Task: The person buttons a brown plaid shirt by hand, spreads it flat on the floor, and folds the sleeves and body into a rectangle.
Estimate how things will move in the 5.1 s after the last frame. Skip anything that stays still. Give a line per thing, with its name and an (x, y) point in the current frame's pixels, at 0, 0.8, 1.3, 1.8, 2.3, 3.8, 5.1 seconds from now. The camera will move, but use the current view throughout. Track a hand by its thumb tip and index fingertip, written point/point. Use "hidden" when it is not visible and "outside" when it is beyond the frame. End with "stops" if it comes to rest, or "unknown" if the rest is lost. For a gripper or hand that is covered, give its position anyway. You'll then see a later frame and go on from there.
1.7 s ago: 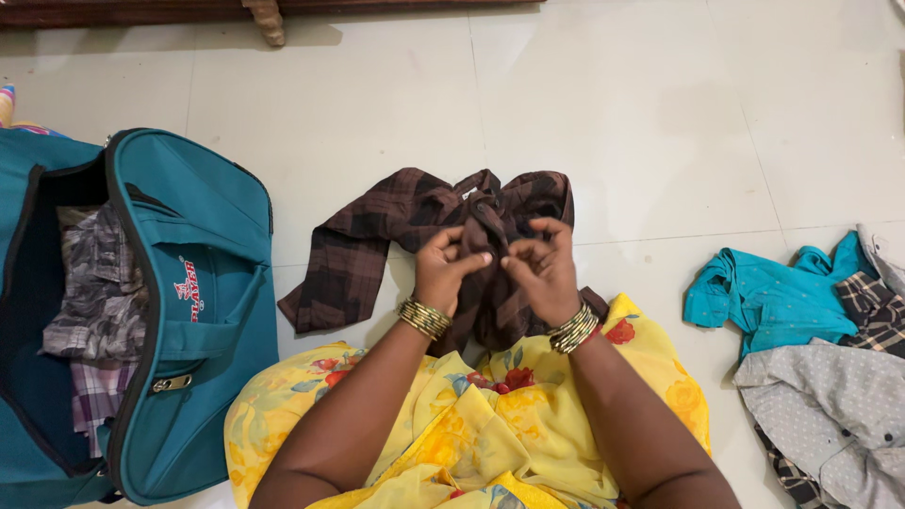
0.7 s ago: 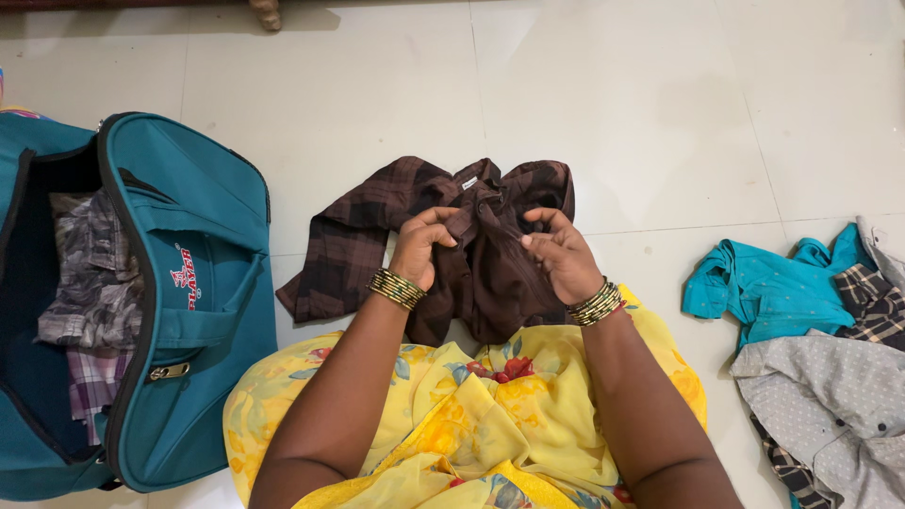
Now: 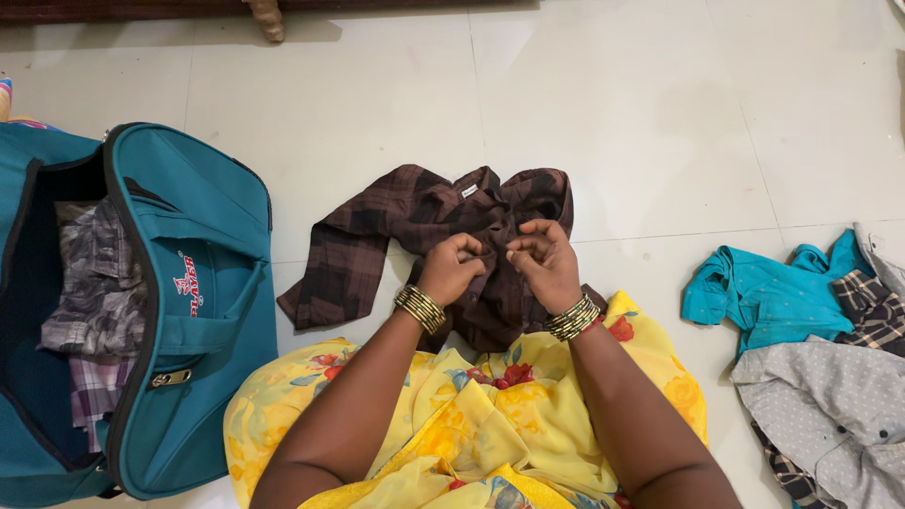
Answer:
left hand: (486, 263)/(485, 255) (482, 264)/(475, 261) (483, 266)/(473, 264) (486, 271)/(478, 269) (500, 284)/(490, 279) (485, 258)/(489, 268) (480, 259)/(475, 259)
right hand: (512, 255)/(522, 232) (492, 275)/(491, 271) (495, 269)/(493, 265) (494, 269)/(504, 260) (526, 256)/(529, 251) (502, 271)/(519, 247) (495, 282)/(499, 279)

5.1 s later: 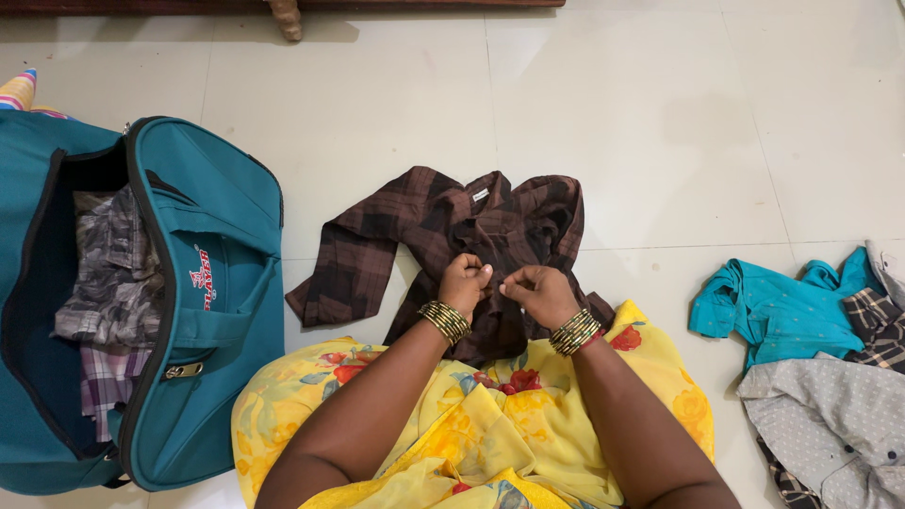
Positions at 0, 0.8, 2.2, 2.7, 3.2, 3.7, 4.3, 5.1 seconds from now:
brown plaid shirt: (474, 243) (473, 243) (469, 253) (469, 251) (470, 267) (466, 279) (470, 264) (682, 61)
left hand: (490, 266)/(485, 266) (504, 285)/(484, 267) (502, 288)/(495, 296) (500, 285)/(493, 290) (443, 256)/(416, 261) (423, 228)/(404, 245) (432, 205)/(424, 198) unknown
right hand: (505, 290)/(509, 287) (509, 285)/(508, 281) (505, 291)/(517, 264) (499, 293)/(514, 262) (614, 254)/(631, 228) (541, 262)/(551, 259) (563, 206)/(566, 197) outside

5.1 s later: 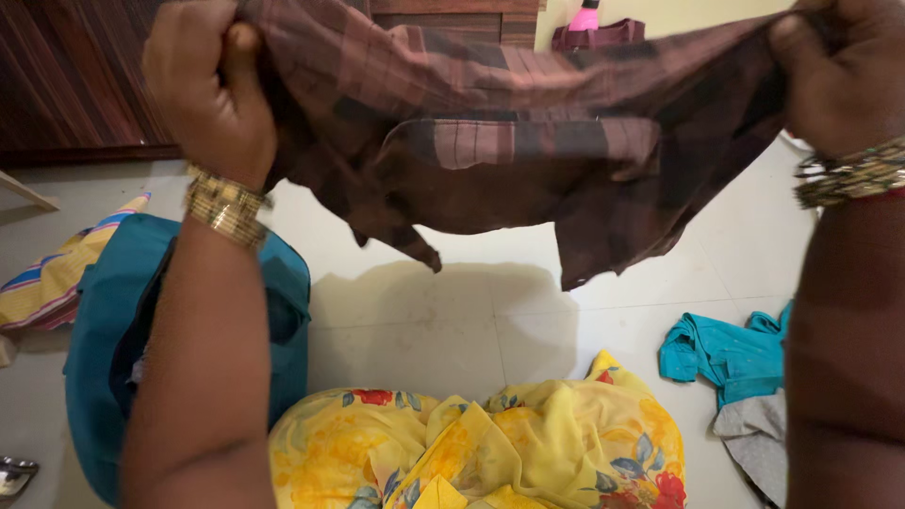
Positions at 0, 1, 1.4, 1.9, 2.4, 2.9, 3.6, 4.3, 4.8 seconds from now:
brown plaid shirt: (502, 141) (472, 251) (476, 262) (470, 261) (470, 257) (471, 273) (476, 288) stops
left hand: (233, 40)/(232, 10) (461, 280)/(447, 258) (433, 333)/(422, 304) (431, 301)/(425, 288) (423, 279)/(418, 283) (431, 319)/(417, 319) (453, 293)/(452, 286) stops
right hand: (810, 31)/(800, 28) (543, 247)/(546, 244) (525, 340)/(542, 307) (521, 298)/(543, 284) (533, 285)/(552, 269) (540, 319)/(532, 304) (535, 301)/(537, 296) (525, 299)/(532, 291) (538, 288)/(534, 287)

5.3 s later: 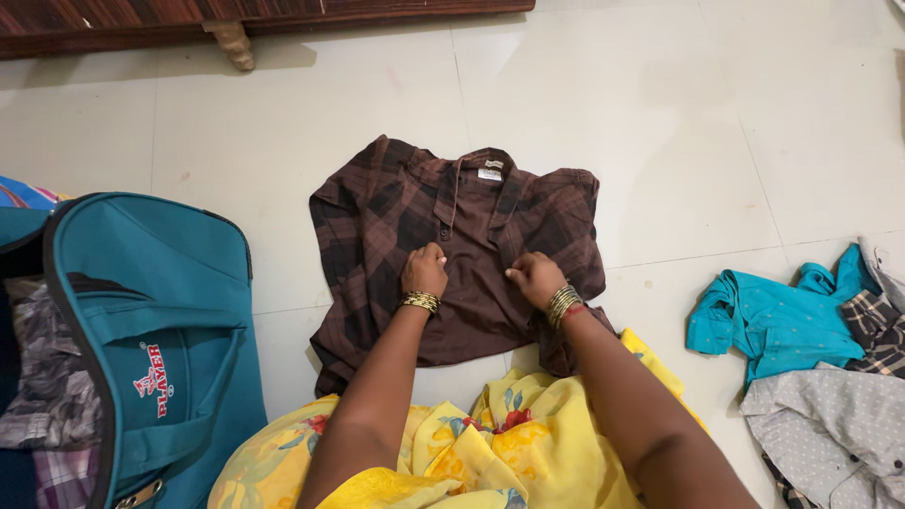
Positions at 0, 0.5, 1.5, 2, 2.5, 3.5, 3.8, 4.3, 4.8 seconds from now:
brown plaid shirt: (464, 257) (443, 248) (433, 265) (434, 270) (433, 271) (428, 262) (430, 265) (443, 276) (441, 267)
left hand: (444, 258)/(440, 256) (461, 271)/(458, 269) (474, 290)/(476, 285) (477, 292)/(478, 286) (477, 294)/(477, 289) (472, 281)/(466, 282) (471, 279)/(473, 278) (498, 304)/(491, 306) (465, 273)/(473, 285)
right hand: (512, 272)/(517, 268) (504, 277)/(500, 278) (491, 297)/(486, 291) (489, 298)/(491, 292) (501, 294)/(492, 294) (483, 295)/(483, 291) (486, 292)/(491, 279) (512, 275)/(519, 262) (474, 311)/(486, 282)

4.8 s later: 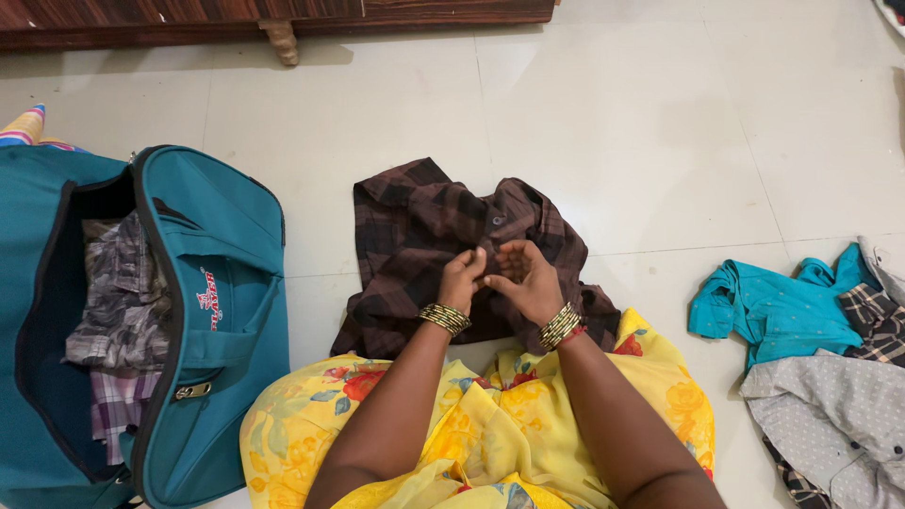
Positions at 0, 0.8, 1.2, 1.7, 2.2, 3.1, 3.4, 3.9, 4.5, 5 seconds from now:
left hand: (481, 249)/(488, 261) (504, 266)/(499, 261) (502, 265)/(500, 256) (498, 265)/(498, 254) (500, 262)/(495, 255) (488, 253)/(488, 246) (515, 278)/(501, 268) (491, 253)/(490, 257) (500, 266)/(491, 243) (498, 266)/(502, 260)
right hand: (490, 278)/(502, 252) (511, 265)/(524, 240) (513, 257)/(536, 230) (513, 262)/(526, 233) (504, 263)/(525, 234) (499, 269)/(515, 237) (521, 254)/(540, 228) (500, 277)/(513, 245) (513, 262)/(528, 238) (526, 259)/(534, 236)

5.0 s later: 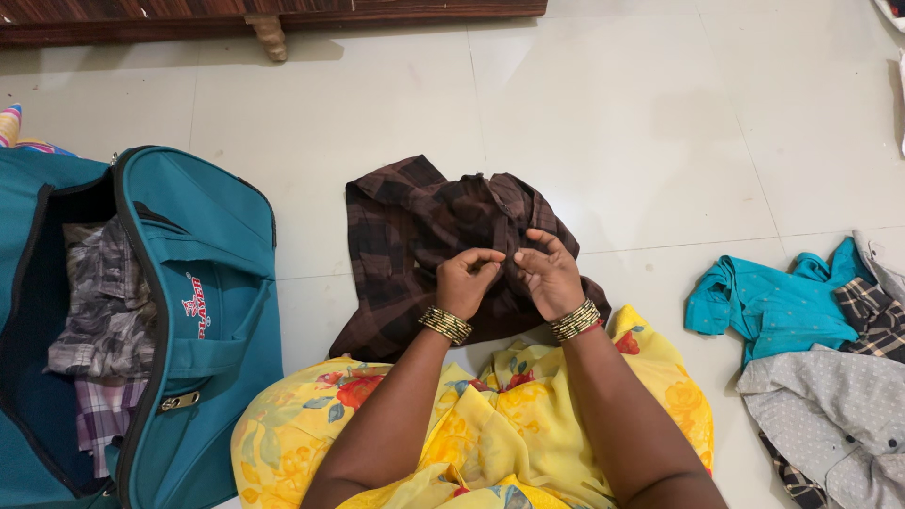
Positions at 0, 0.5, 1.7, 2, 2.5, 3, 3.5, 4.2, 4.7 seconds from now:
left hand: (495, 265)/(500, 258) (499, 264)/(498, 255) (499, 265)/(493, 257) (497, 264)/(494, 258) (495, 256)/(493, 261) (493, 256)/(487, 257) (497, 253)/(494, 253) (480, 249)/(485, 254) (490, 272)/(497, 254)
right hand: (524, 257)/(532, 234) (513, 266)/(530, 234) (518, 261)/(534, 232) (512, 264)/(533, 231) (500, 269)/(525, 234) (507, 266)/(530, 231) (510, 266)/(533, 231) (497, 283)/(515, 240) (514, 266)/(529, 235)

